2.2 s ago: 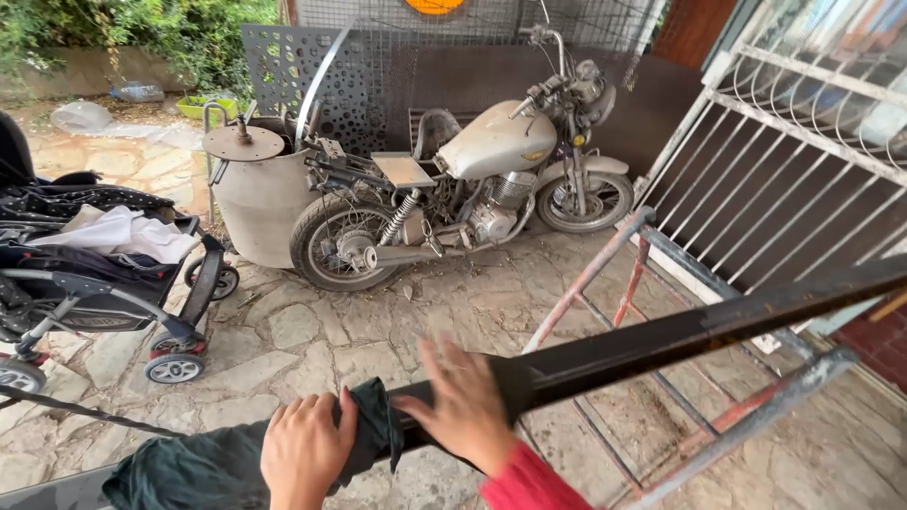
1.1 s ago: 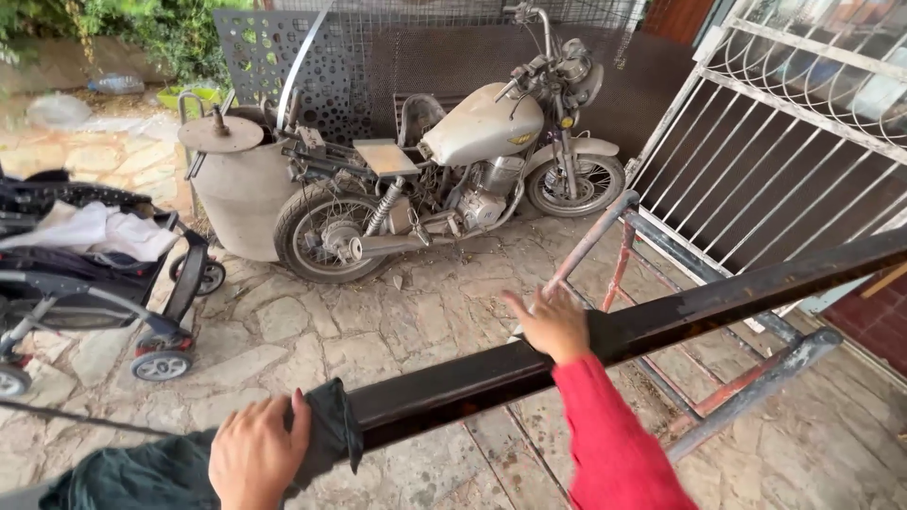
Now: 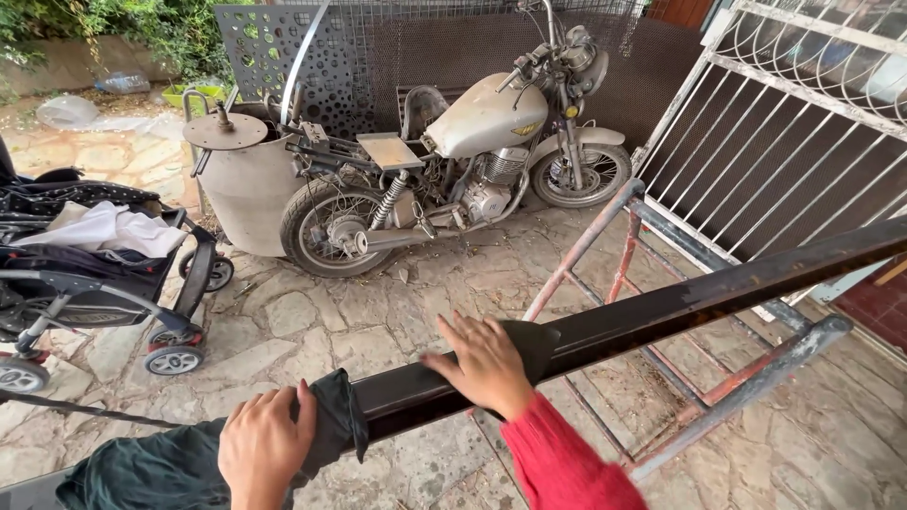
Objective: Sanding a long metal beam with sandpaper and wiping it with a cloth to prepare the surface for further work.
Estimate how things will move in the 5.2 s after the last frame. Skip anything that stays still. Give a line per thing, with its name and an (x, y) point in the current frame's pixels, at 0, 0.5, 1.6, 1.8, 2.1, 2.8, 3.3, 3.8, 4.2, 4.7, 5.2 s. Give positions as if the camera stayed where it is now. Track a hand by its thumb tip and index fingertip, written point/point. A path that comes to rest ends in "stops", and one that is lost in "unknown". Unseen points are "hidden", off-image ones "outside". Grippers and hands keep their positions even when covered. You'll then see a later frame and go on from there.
dark sandpaper sheet: (522, 350) (531, 338) (532, 352) (595, 323) (557, 336) (532, 342) (571, 320) (555, 331) (526, 335) (411, 374) (449, 361)
dark green cloth: (213, 453) (216, 463) (214, 454) (211, 456) (216, 451) (307, 424) (319, 418) (333, 414) (336, 413) (305, 426) (229, 437)
right hand: (423, 358)/(436, 312) (503, 333)/(536, 301) (498, 369)/(548, 324) (541, 297)/(566, 315) (537, 348)/(576, 314) (554, 326)/(604, 342) (603, 304)/(645, 320) (579, 315)/(621, 332) (549, 332)/(584, 349) (430, 367)/(491, 376) (475, 354)/(529, 368)

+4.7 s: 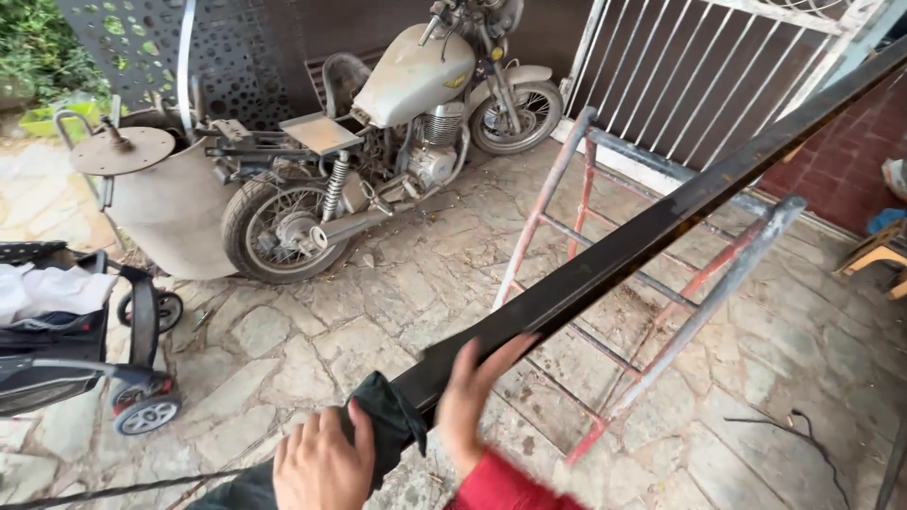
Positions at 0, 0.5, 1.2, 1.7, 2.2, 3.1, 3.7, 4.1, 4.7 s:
dark sandpaper sheet: (453, 357) (486, 333) (495, 321) (523, 299) (535, 294) (593, 248) (562, 283) (570, 277) (581, 267)
dark green cloth: (354, 442) (278, 480) (288, 474) (366, 428) (372, 421) (350, 427) (341, 427) (342, 426) (351, 429)
left hand: (353, 404)/(341, 434) (358, 405)/(344, 436) (357, 404)/(342, 435) (350, 399)/(343, 425) (346, 404)/(342, 421) (316, 424)/(323, 439) (312, 417)/(318, 431) (310, 422)/(319, 439) (316, 417)/(326, 440)
right hand: (477, 345)/(531, 336) (518, 319)/(565, 318) (529, 309)/(572, 307) (546, 283)/(595, 284) (548, 284)/(595, 276) (618, 238)/(648, 224) (562, 267)/(582, 236) (564, 271)/(591, 232) (595, 255)/(629, 237)

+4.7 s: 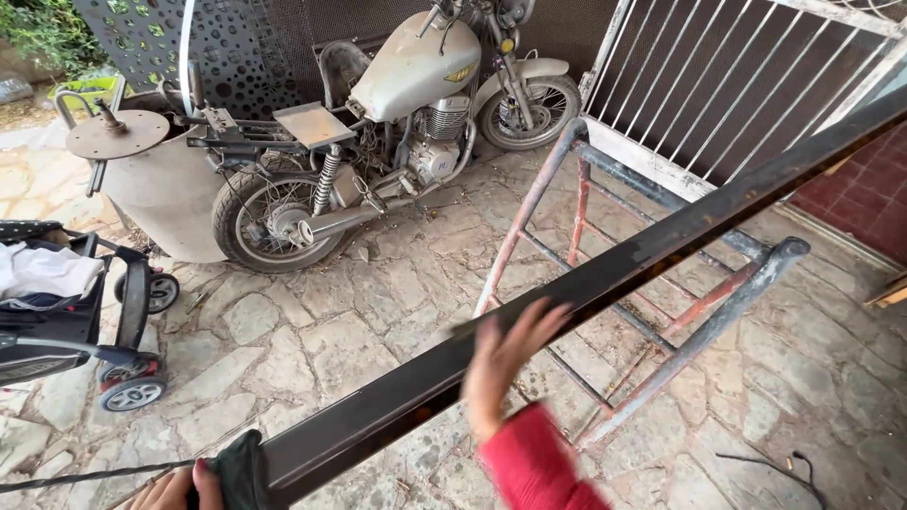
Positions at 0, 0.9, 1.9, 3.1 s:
dark sandpaper sheet: (485, 333) (433, 364) (447, 381) (372, 405)
dark green cloth: (238, 475) outside outside outside
left hand: (198, 461)/(207, 487) (192, 465)/(195, 507) (204, 467)/(201, 507) (214, 467)/(210, 499)
right hand: (493, 326)/(550, 300) (420, 350)/(450, 304) (429, 376)/(432, 335) (347, 410)/(363, 364)

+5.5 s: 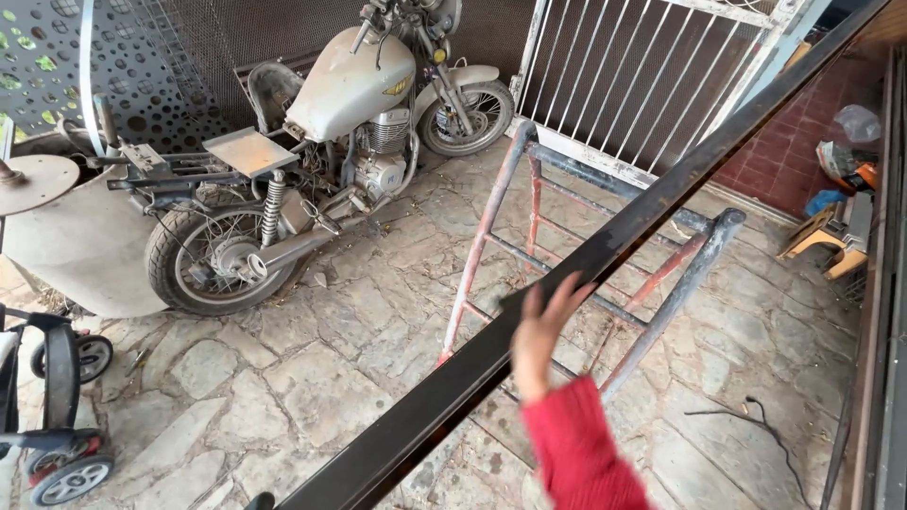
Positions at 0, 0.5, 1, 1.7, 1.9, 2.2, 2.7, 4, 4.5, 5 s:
dark sandpaper sheet: (526, 303) (455, 361) (518, 310) (392, 417) (365, 438) (411, 398) (400, 411) (508, 323) (519, 330) (553, 287)
right hand: (529, 290)/(575, 271) (470, 355)/(520, 340) (525, 299)/(569, 281) (398, 420)/(464, 388) (378, 440)/(442, 408) (424, 401)/(480, 384) (401, 429)/(407, 389) (497, 338)/(495, 316) (492, 332)/(500, 293) (528, 285)/(540, 258)

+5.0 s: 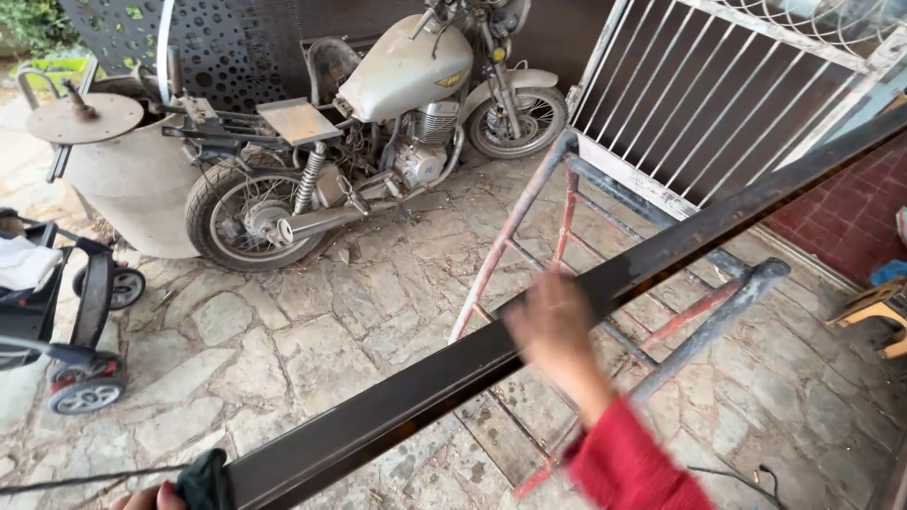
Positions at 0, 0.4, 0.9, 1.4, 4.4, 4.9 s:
dark sandpaper sheet: (546, 312) (543, 309) (454, 358) (312, 440) (456, 351) (523, 312)
dark green cloth: (203, 482) (214, 485) (225, 498) outside hidden hidden
left hand: (160, 473)/(164, 482) (177, 480)/(178, 485) (183, 478)/(185, 496) (171, 482)/outside unknown
right hand: (519, 304)/(539, 278) (527, 299)/(567, 269) (439, 349)/(467, 308) (249, 467)/(275, 405) (448, 347)/(508, 331) (530, 301)/(580, 291)

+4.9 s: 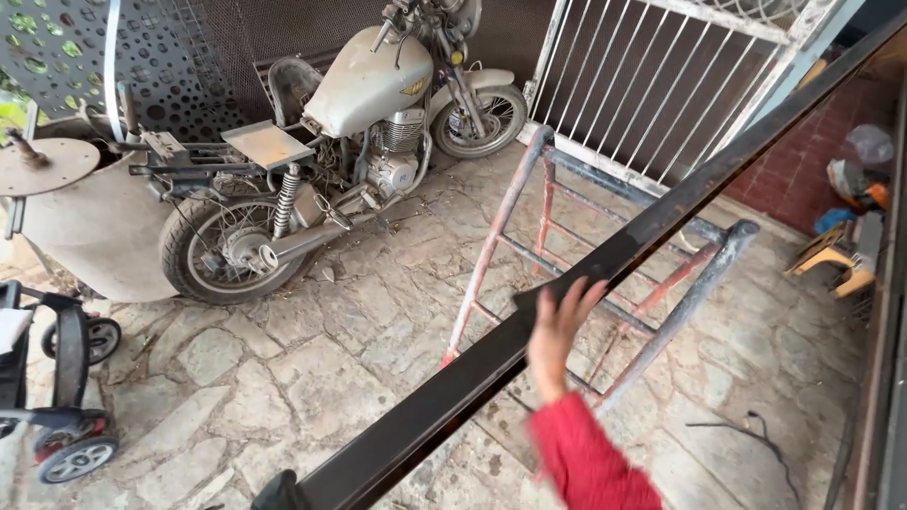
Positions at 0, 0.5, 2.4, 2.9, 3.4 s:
dark sandpaper sheet: (546, 300) (563, 291) (817, 388) hidden hidden
dark green cloth: hidden outside (499, 356) (581, 278) (519, 342)
right hand: (554, 289)/(591, 274) (543, 282)/(578, 257) outside/(873, 445) unknown

